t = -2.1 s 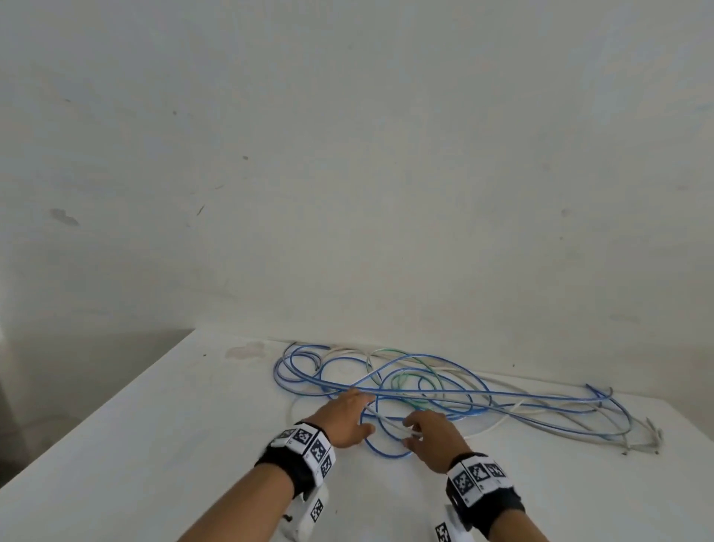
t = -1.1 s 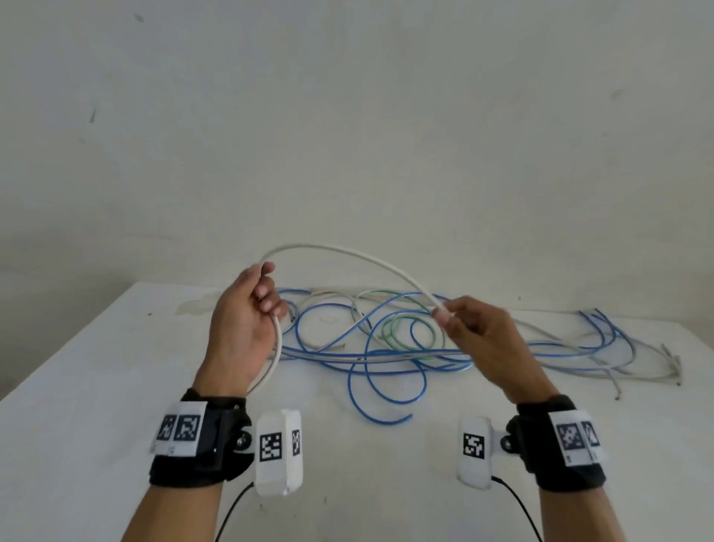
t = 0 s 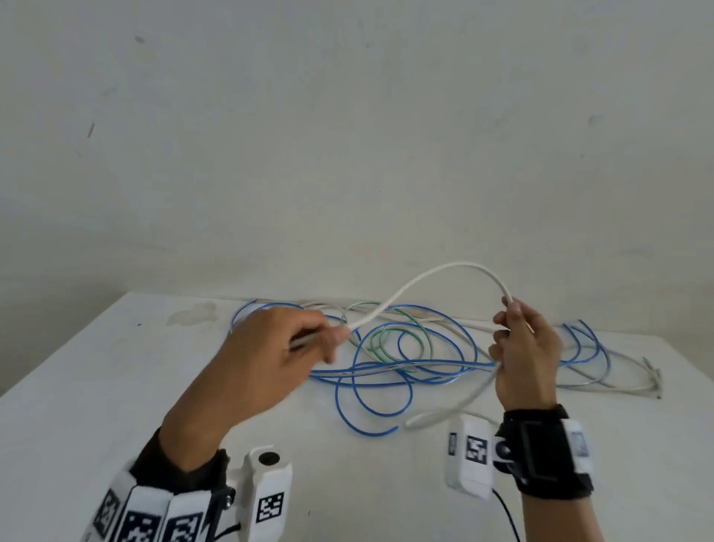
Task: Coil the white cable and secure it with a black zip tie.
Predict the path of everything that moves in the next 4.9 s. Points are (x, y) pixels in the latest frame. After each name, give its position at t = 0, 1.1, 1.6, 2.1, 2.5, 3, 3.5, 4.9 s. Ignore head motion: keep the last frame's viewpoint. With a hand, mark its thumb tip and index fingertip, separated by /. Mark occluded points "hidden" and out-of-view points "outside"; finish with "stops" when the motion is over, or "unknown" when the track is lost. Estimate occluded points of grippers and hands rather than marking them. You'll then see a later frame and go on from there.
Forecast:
white cable: (435, 269) (368, 249) (378, 279) (314, 315) (299, 319) (293, 318) (330, 310) (326, 315)
left hand: (352, 328)/(328, 360) (315, 286)/(310, 275) (338, 296)/(331, 336) (302, 291)/(317, 297) (278, 287)/(288, 279) (249, 271)/(258, 296) (307, 286)/(318, 317) (317, 296)/(337, 315)
right hand: (516, 305)/(506, 299) (387, 311)/(374, 330) (420, 293)/(389, 306) (348, 348)/(318, 345) (327, 378)/(302, 387) (418, 309)/(415, 337) (357, 325)/(334, 313) (335, 335)/(314, 330)

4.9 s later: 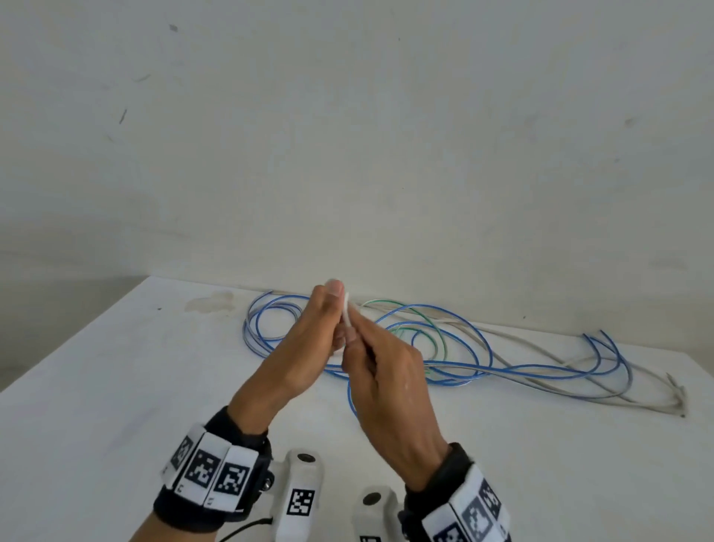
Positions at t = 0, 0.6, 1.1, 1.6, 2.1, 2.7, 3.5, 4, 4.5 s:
white cable: (346, 310) (347, 296) (289, 292) (351, 334) (354, 356) (343, 340) (348, 356) (364, 326) (353, 342)
left hand: (339, 290)/(355, 311) (356, 286)/(358, 312) (253, 258)/(250, 281) (344, 299)/(314, 321) (352, 269)/(325, 327) (334, 273)/(301, 314) (333, 275)/(339, 313) (344, 284)/(364, 309) (350, 314)/(357, 338)
right hand: (354, 330)/(333, 324) (342, 336)/(325, 312) (321, 365)/(306, 354) (393, 322)/(403, 345) (375, 324)/(372, 316) (366, 329)/(365, 319) (367, 334)/(357, 308) (393, 316)/(390, 289) (383, 325)/(376, 300)

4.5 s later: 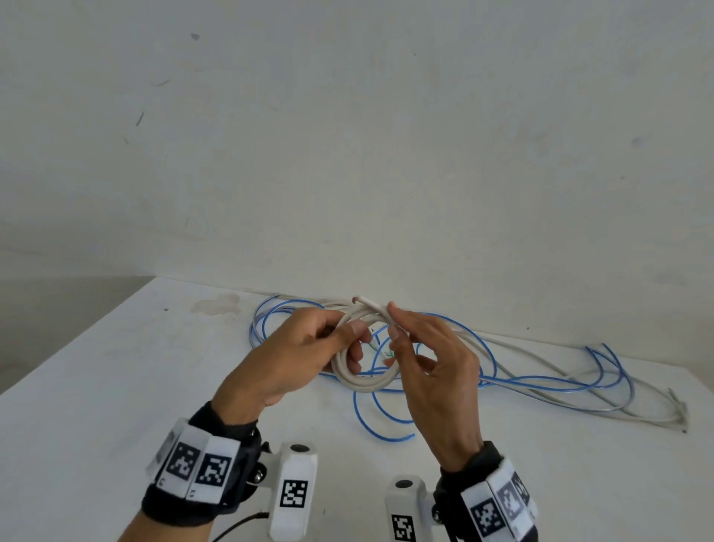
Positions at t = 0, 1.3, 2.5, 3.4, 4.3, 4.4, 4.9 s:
white cable: (366, 349) (372, 350) (447, 400) outside (599, 500) (592, 490) (454, 393)
black zip tie: hidden hidden hidden outside outside outside (486, 328)
left hand: (363, 321)/(368, 345) (359, 305)/(362, 323) (450, 341)/(448, 351) (707, 521)/(696, 525) (605, 449)/(604, 453) (596, 440)/(595, 445) (441, 348)/(443, 355)
right hand: (395, 332)/(390, 308) (392, 335)/(394, 313) (470, 365)/(474, 368) outside outside outside (476, 350)/(480, 353)

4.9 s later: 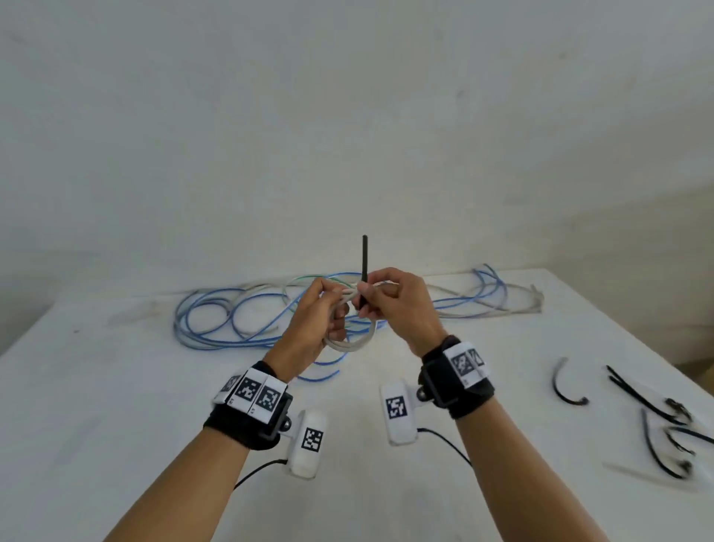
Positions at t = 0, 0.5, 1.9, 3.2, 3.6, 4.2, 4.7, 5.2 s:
white cable: (351, 324) (297, 334) (287, 328) (322, 360) (318, 357) (324, 357) (314, 341) (309, 319)
black zip tie: (365, 266) (306, 313) (298, 310) (343, 311) (334, 302) (341, 293) (330, 295) (322, 272)
left hand: (337, 293)/(338, 297) (289, 302)/(295, 305) (283, 298)/(296, 295) (327, 330)/(328, 335) (330, 312)/(325, 331) (335, 318)/(331, 333) (317, 308)/(321, 312) (303, 303)/(310, 300)
right hand: (360, 285)/(364, 287) (312, 319)/(307, 318) (301, 304)/(303, 317) (353, 278)/(348, 283) (332, 286)/(326, 298) (344, 279)/(339, 288) (344, 273)/(339, 274) (329, 312)/(329, 302)

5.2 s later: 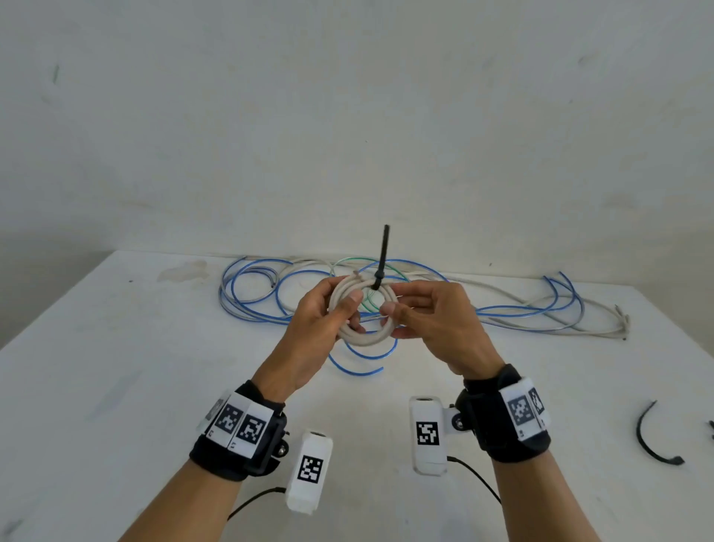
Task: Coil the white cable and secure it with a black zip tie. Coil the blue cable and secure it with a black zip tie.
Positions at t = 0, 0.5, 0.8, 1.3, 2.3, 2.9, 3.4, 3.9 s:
white cable: (364, 311) (354, 291) (262, 316) (153, 320) (108, 349) stops
black zip tie: (383, 259) (359, 236) (246, 266) (130, 274) hidden (140, 310) stops
blue cable: (273, 314) (273, 314) (273, 314) (273, 314) (273, 314) (290, 297) (317, 224) (368, 51)
left hand: (358, 291)/(364, 289) (339, 294)/(339, 285) (270, 304)/(287, 310) (121, 317)/(148, 321) (171, 310)/(170, 306) (301, 292)/(297, 290) (277, 207)/(279, 205) (219, 141)/(226, 146)
right hand: (385, 305)/(385, 294) (372, 298)/(379, 279) (268, 311)/(260, 302) (163, 320)/(178, 307) (238, 314)/(240, 305) (331, 280)/(328, 286) (377, 243)/(379, 247) (484, 228)/(474, 231)

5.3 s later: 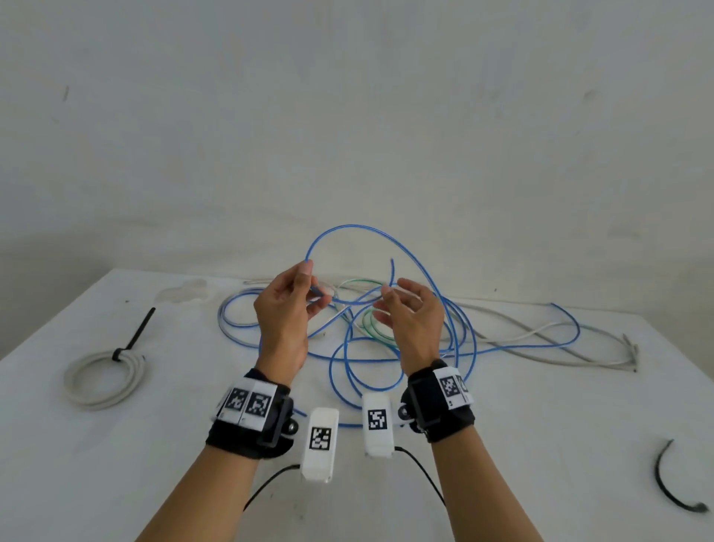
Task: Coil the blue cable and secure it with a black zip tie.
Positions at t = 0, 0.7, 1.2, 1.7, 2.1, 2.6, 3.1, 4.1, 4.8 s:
blue cable: (374, 230) (355, 232) (367, 242) (361, 273) (329, 299) (324, 286) (334, 267) (298, 301) (304, 279)
left hand: (305, 268)/(312, 267) (300, 276)/(290, 248) (317, 284)/(320, 264) (332, 311)/(335, 295) (318, 301)/(324, 285) (310, 283)/(315, 270) (316, 269)/(321, 257) (303, 261)/(295, 298) (290, 254)/(309, 262)
right hand: (385, 288)/(396, 287) (368, 283)/(370, 263) (359, 294)/(339, 283) (348, 293)/(347, 261) (357, 291)/(358, 280) (365, 296)/(362, 292) (361, 279)/(358, 274) (334, 294)/(325, 286) (345, 282)/(341, 261)

